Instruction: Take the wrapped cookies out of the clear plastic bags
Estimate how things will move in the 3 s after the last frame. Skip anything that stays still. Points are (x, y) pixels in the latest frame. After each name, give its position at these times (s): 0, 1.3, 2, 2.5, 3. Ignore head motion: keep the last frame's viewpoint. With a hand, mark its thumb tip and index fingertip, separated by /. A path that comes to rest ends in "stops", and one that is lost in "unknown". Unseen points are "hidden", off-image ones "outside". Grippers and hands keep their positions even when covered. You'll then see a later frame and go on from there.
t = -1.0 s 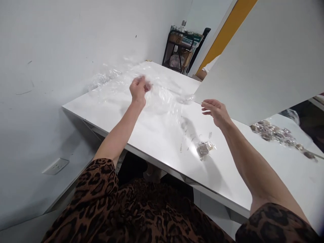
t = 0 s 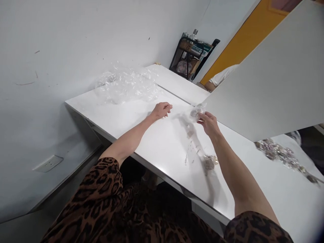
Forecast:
clear plastic bag: (197, 111) (224, 142) (240, 150) (192, 145) (186, 169)
left hand: (173, 106)/(172, 111) (209, 125)/(209, 133) (199, 127)/(204, 127) (181, 110)/(189, 110) (216, 137)/(214, 136)
right hand: (197, 113)/(200, 116) (238, 138)/(235, 142) (262, 152)/(257, 149) (229, 198)/(214, 175) (218, 143)/(225, 137)

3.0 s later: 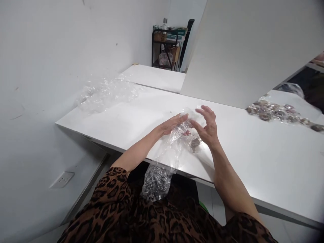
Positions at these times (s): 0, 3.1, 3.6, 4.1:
clear plastic bag: (170, 152) hidden (202, 114) (141, 66)
left hand: (189, 115)/(191, 115) (192, 122)/(195, 122) (207, 118)/(206, 107) (126, 69)/(133, 68)

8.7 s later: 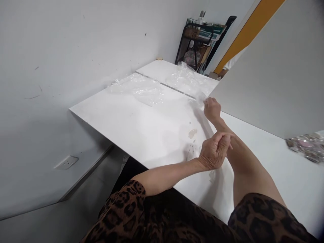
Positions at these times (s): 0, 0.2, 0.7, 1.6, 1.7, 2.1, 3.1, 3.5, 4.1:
clear plastic bag: (202, 99) (232, 108) (225, 146) (233, 153) (232, 149) (233, 141) (229, 152) (231, 157) (221, 164)
wrapped pink cookie: hidden hidden hidden hidden hidden (226, 149) (229, 149) (237, 152) hidden
left hand: (230, 135)/(234, 137) (218, 127)/(211, 125) (229, 132)/(219, 127) (229, 144)/(229, 148) (226, 140)/(229, 145) (220, 132)/(230, 134) (220, 130)/(229, 131) (215, 123)/(221, 123) (205, 115)/(220, 110)
right hand: (204, 103)/(204, 104) (224, 113)/(228, 118) (228, 148)/(239, 141) (286, 150)/(270, 143) (277, 150)/(266, 143) (245, 149)/(242, 150) (225, 153)/(235, 136) (254, 144)/(243, 144) (240, 150)/(233, 143)

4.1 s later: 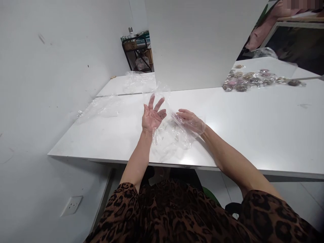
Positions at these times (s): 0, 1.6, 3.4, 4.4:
clear plastic bag: (173, 128) (170, 127) (111, 107) (111, 107)
clear plastic bag: hidden hidden (144, 95) (162, 97)
left hand: (145, 103)/(153, 94) (154, 93)/(166, 91) unknown
right hand: (177, 112)/(178, 111) (183, 108)/(173, 111) (190, 107)/(190, 106) (184, 107)/(186, 105)

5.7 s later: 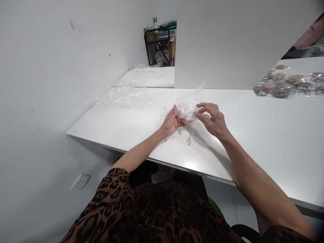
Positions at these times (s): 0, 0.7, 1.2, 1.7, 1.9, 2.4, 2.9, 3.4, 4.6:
clear plastic bag: (187, 108) (189, 118) (191, 123) (191, 119) (193, 124) (203, 122) (201, 120) (196, 118) (178, 93)
left hand: (179, 103)/(185, 108) (195, 125)/(186, 106) (195, 126)/(192, 109) (193, 118)/(195, 114) (192, 127)/(192, 115) (188, 124)/(192, 111) (187, 112)/(186, 107) (192, 120)/(196, 114) (188, 110)/(183, 105)
right hand: (194, 114)/(198, 116) (193, 117)/(193, 110) (200, 108)/(204, 115) (202, 108)/(205, 104) (200, 110)/(205, 108) (231, 95)/(230, 106) (206, 105)/(211, 108) (203, 109)/(203, 108) (201, 85)/(200, 88)

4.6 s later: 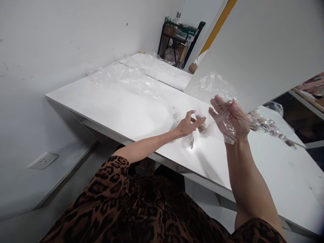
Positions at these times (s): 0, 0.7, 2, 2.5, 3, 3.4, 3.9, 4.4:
clear plastic bag: (218, 101) (222, 111) (211, 114) (215, 112) (198, 115) (200, 111) (172, 104) (170, 105)
wrapped olive green cookie: hidden hidden (197, 120) (203, 120) (191, 116) (195, 118) (196, 126) hidden
left hand: (206, 118)/(196, 111) (205, 121)/(204, 120) (188, 114)/(191, 111) (200, 110)/(198, 111) (192, 107)/(188, 113) (190, 108)/(190, 114) (174, 102)/(178, 106) (185, 101)/(187, 109)
right hand: (233, 101)/(231, 104) (248, 92)/(242, 98) (210, 120)/(214, 122) (220, 115)/(222, 117) (210, 122)/(222, 114) (191, 116)/(198, 113) (201, 125)/(205, 127) (185, 126)/(192, 116)

